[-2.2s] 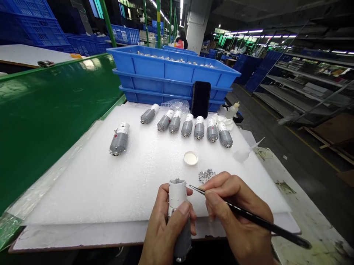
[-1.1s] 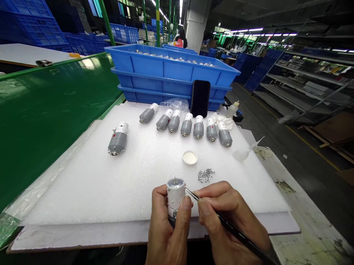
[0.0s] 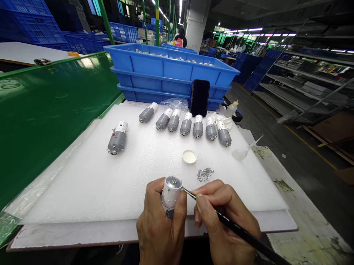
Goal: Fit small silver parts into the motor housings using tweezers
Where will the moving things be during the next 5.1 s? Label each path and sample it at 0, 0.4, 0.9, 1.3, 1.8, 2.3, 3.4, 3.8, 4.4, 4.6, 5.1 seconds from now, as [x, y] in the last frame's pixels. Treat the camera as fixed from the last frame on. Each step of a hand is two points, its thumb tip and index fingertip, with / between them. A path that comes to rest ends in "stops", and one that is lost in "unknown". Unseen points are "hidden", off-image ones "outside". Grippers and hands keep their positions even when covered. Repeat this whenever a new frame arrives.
grey and white motor housing: [171, 199] [171, 197] [175, 224] [180, 227] [181, 227] [182, 229] [175, 217] [177, 215] [178, 211] [177, 211] [176, 219]
long metal tweezers: [235, 228] [235, 229] [248, 226] [250, 225] [250, 218] [241, 196] [236, 193] [245, 210] [234, 236] [233, 237] [258, 236]
left hand: [178, 187]/[170, 187] [177, 187]/[171, 189] [179, 185]/[189, 236] [182, 189]/[197, 240] [181, 188]/[196, 234] [182, 189]/[208, 221] [194, 192]/[187, 191] [192, 187]/[186, 187] [197, 189]/[184, 185] [196, 188]/[185, 186] [190, 191]/[184, 186]
right hand: [202, 197]/[204, 214] [201, 196]/[202, 211] [207, 204]/[214, 207] [204, 210]/[207, 212] [203, 208]/[206, 217] [204, 205]/[211, 211] [210, 184]/[215, 187] [214, 194]/[220, 199] [209, 220]/[209, 222] [210, 220]/[209, 224] [210, 214]/[220, 223]

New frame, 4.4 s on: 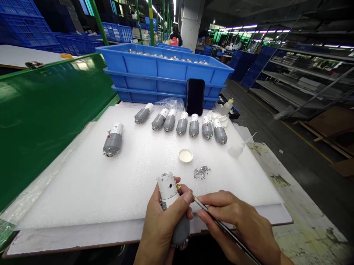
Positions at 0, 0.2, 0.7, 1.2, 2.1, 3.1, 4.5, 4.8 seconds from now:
grey and white motor housing: [173, 210] [173, 210] [172, 218] [171, 215] [169, 218] [168, 216] [178, 216] [178, 215]
long metal tweezers: [227, 232] [226, 233] [248, 231] [244, 220] [224, 161] [214, 157] [228, 200] [228, 199]
left hand: [191, 188]/[179, 184] [191, 187]/[180, 185] [185, 190]/[180, 185] [184, 189]/[180, 187] [174, 187]/[183, 189] [168, 182]/[180, 186] [178, 186]/[180, 194] [177, 187]/[178, 192]
right hand: [204, 217]/[203, 219] [204, 218]/[202, 221] [203, 211]/[211, 219] [201, 210]/[208, 216] [196, 161]/[206, 168] [192, 156]/[202, 161] [204, 191]/[210, 198] [203, 190]/[208, 197]

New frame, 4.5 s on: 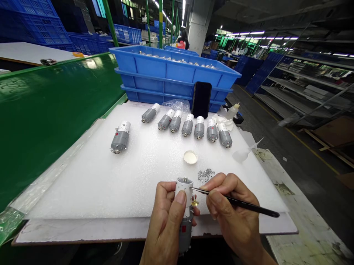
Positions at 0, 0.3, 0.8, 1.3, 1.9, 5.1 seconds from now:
grey and white motor housing: [185, 215] [184, 214] [177, 200] [176, 199] [175, 197] hidden
long metal tweezers: [236, 202] [235, 201] [234, 204] [234, 202] [234, 202] [231, 232]
left hand: [185, 186]/[186, 193] [184, 187]/[184, 192] [183, 190]/[176, 190] [183, 192]/[175, 193] [182, 192]/[177, 196] unknown
right hand: [212, 192]/[217, 199] [210, 191]/[215, 198] [211, 195]/[216, 203] [210, 194]/[216, 203] [211, 192]/[215, 201] [210, 216]/[207, 229]

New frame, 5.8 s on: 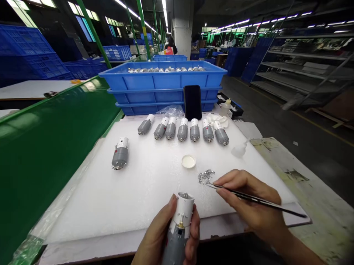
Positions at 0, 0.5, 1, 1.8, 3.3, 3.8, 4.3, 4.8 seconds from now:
grey and white motor housing: [179, 230] [175, 218] [181, 218] [180, 224] [178, 226] [174, 223] [171, 224] [174, 222]
long metal tweezers: [254, 199] [233, 193] [243, 202] [234, 229] [223, 187] [206, 155] [223, 156] [233, 206]
left hand: [179, 195]/[197, 222] [194, 203]/[185, 195] [194, 191]/[190, 195] [191, 197]/[188, 195] [181, 197]/[186, 196] [178, 194]/[182, 197] [167, 193]/[182, 193] [173, 194]/[181, 200]
right hand: [218, 189]/[226, 194] [208, 185]/[213, 189] [211, 201]/[221, 205] [206, 218]/[204, 226] [205, 185]/[215, 196] [189, 160]/[197, 163] [191, 157]/[201, 163] [199, 190]/[205, 205]

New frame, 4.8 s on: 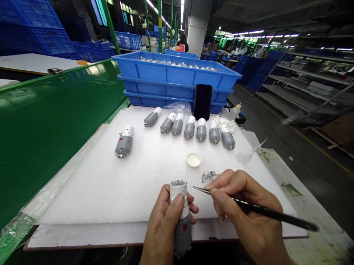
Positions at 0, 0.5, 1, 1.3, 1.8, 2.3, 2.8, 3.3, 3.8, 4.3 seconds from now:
grey and white motor housing: [181, 218] [180, 203] [179, 202] [179, 202] [178, 200] [174, 199] [182, 226] [187, 230] [184, 229] [183, 228]
long metal tweezers: [254, 208] [248, 231] [247, 230] [247, 229] [247, 230] [241, 225] [253, 228] [255, 223] [241, 236] [269, 233]
left hand: [183, 189]/[188, 196] [185, 188]/[180, 194] [185, 190]/[177, 191] [185, 190]/[177, 191] [185, 191]/[173, 191] [181, 192]/[166, 192] [188, 189]/[198, 215] [189, 190]/[205, 216] [189, 188]/[200, 215] [186, 189]/[202, 225]
right hand: [214, 189]/[222, 205] [209, 203]/[217, 217] [207, 202]/[216, 217] [210, 200]/[216, 216] [210, 197]/[217, 214] [207, 196]/[214, 216] [213, 211]/[222, 215] [210, 215]/[221, 219] [206, 213]/[207, 224] [217, 209]/[227, 217]

